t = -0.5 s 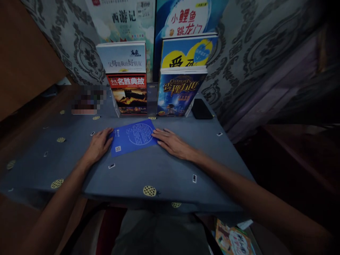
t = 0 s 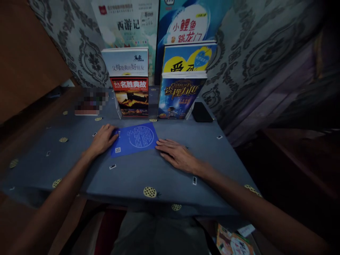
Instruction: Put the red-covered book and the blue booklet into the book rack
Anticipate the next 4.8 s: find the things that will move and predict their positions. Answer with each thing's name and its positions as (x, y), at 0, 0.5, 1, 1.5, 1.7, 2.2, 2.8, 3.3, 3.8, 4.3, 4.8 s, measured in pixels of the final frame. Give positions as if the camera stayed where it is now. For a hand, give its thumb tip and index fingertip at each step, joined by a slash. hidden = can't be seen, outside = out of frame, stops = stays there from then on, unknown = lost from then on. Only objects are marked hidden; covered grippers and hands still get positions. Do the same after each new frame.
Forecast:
blue booklet: (135, 139) (132, 147) (133, 152) (133, 151) (131, 145) (135, 140) (136, 149) (142, 144) (140, 143) (142, 144) (144, 145)
left hand: (118, 134)/(118, 130) (122, 134)/(118, 137) (120, 137)/(114, 145) (118, 136)/(116, 144) (109, 127)/(115, 136) (116, 141)/(121, 135) (121, 145)/(124, 137) (127, 133)/(133, 131) (114, 165)/(123, 158) (116, 163)/(123, 154) (126, 159)/(124, 152)
right hand: (161, 154)/(153, 149) (154, 162)/(147, 155) (141, 172)/(131, 158) (139, 163)/(122, 163) (140, 156)/(126, 153) (147, 132)/(145, 129) (152, 147)/(153, 133) (131, 174)/(121, 174) (131, 165)/(121, 169) (129, 151)/(119, 155) (126, 147)/(119, 141)

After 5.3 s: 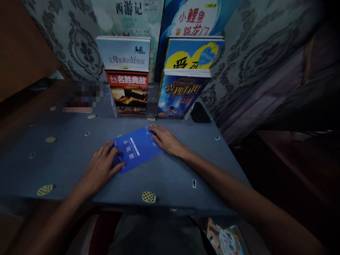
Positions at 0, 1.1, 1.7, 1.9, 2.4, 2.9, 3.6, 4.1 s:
blue booklet: (138, 147) (142, 149) (143, 165) (144, 167) (142, 169) (135, 127) (127, 122) (130, 117)
left hand: (124, 162)/(120, 155) (127, 169)/(131, 159) (114, 151)/(112, 148) (121, 155)/(113, 151) (120, 153)/(113, 144) (123, 130)/(120, 130) (119, 123)/(121, 123) (116, 115)/(117, 115)
right hand: (152, 136)/(146, 130) (137, 136)/(139, 133) (143, 146)/(145, 141) (143, 155)/(146, 145) (140, 150)/(145, 144) (147, 121)/(148, 123) (148, 127)/(139, 124) (149, 115)/(139, 108)

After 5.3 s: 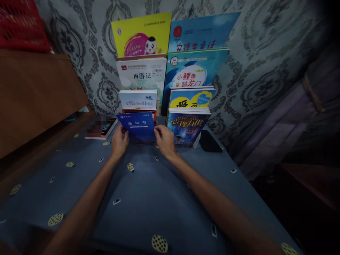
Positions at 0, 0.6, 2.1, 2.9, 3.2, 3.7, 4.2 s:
left hand: (127, 130)/(128, 128) (127, 130)/(126, 124) (130, 131)/(125, 118) stops
right hand: (155, 129)/(151, 130) (155, 133)/(152, 133) (153, 135)/(151, 129) stops

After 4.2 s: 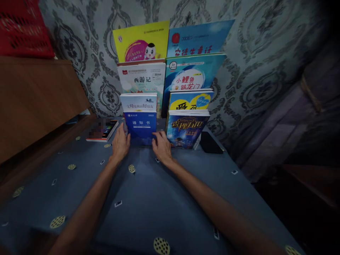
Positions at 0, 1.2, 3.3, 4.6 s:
black book with colorful pictures: (103, 130) (102, 131) (120, 184) (170, 200)
left hand: (129, 134)/(124, 122) (111, 139)/(104, 132) (136, 165)/(136, 168) (145, 170)/(145, 168)
right hand: (154, 139)/(151, 134) (154, 146)/(150, 140) (150, 151)/(144, 151) (178, 163)/(173, 163)

